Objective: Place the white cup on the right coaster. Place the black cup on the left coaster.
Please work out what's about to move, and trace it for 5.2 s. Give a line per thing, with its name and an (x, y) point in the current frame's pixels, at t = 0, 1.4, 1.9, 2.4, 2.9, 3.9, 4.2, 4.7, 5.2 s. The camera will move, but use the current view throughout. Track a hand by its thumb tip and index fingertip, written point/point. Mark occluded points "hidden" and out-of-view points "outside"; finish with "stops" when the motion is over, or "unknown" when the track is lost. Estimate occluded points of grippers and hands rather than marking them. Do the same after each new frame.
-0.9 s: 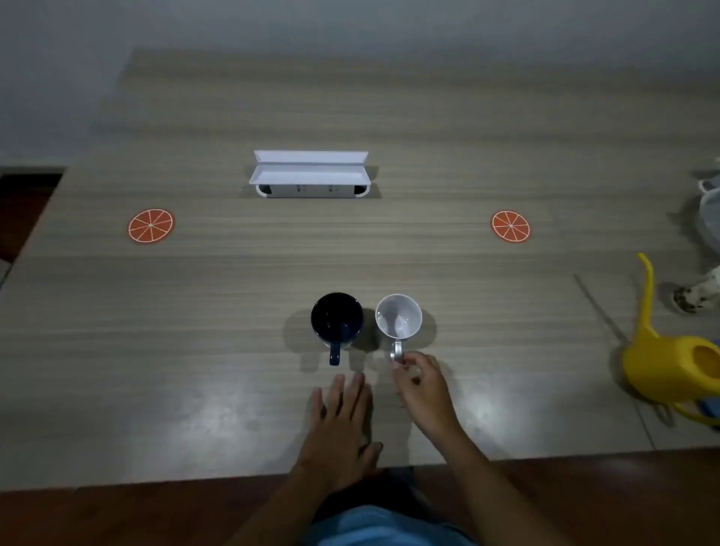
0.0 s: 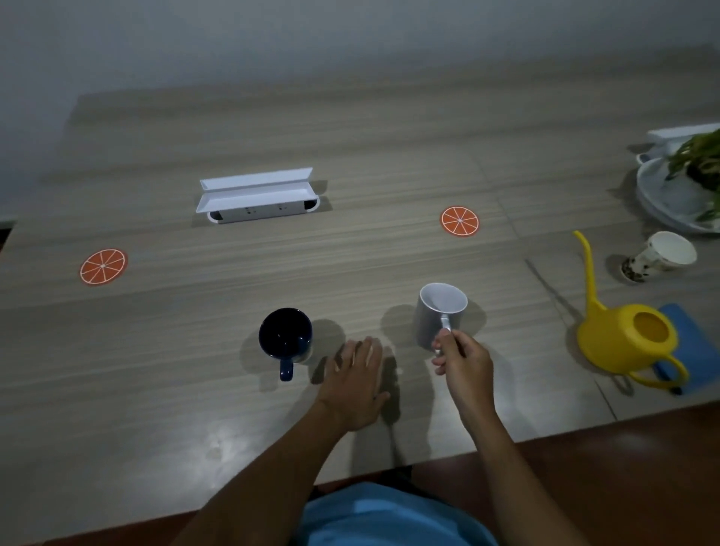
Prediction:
white cup: (440, 314) (479, 224) (480, 210) (476, 209) stops
black cup: (286, 337) (286, 337) (286, 337) (286, 337) (286, 337) (286, 337) (286, 337) (282, 322) (172, 318)
left hand: (388, 391)/(376, 340) (420, 292)/(395, 264) (419, 292)/(394, 264) (418, 293)/(394, 265) (420, 289)/(396, 264) (291, 379)/(285, 369) (287, 360)/(303, 365) (251, 321)/(284, 335) (153, 345)/(165, 355)
right hand: (444, 332)/(432, 341) (481, 241)/(470, 243) (479, 228)/(470, 225) (474, 227)/(466, 225) (456, 282)/(460, 269) (343, 351)/(367, 323) (343, 351)/(366, 320) (343, 347)/(358, 318) (242, 366)/(248, 328)

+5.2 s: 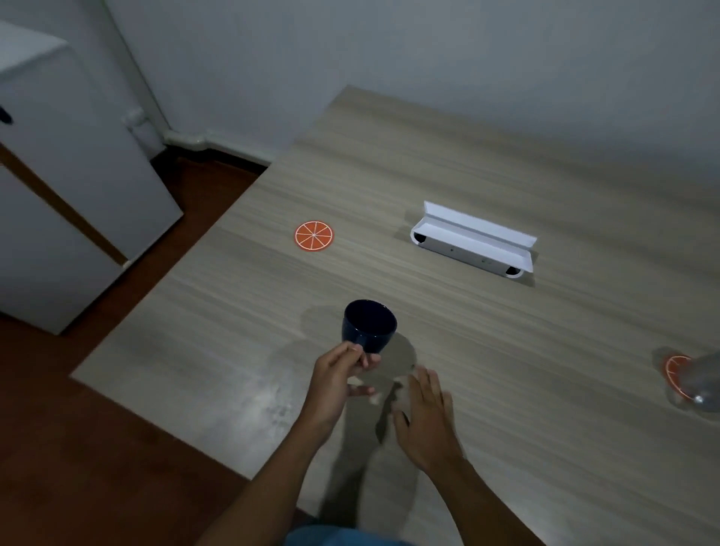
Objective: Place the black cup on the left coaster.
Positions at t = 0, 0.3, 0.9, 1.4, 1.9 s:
black cup: (369, 325) (317, 300) (316, 236) (308, 217) (311, 215)
left hand: (357, 349)/(366, 366) (303, 325)/(311, 336) (305, 258)/(310, 258) (299, 236)/(305, 244) (300, 231)/(306, 238)
right hand: (398, 402)/(415, 366) (360, 366)/(384, 335) stops

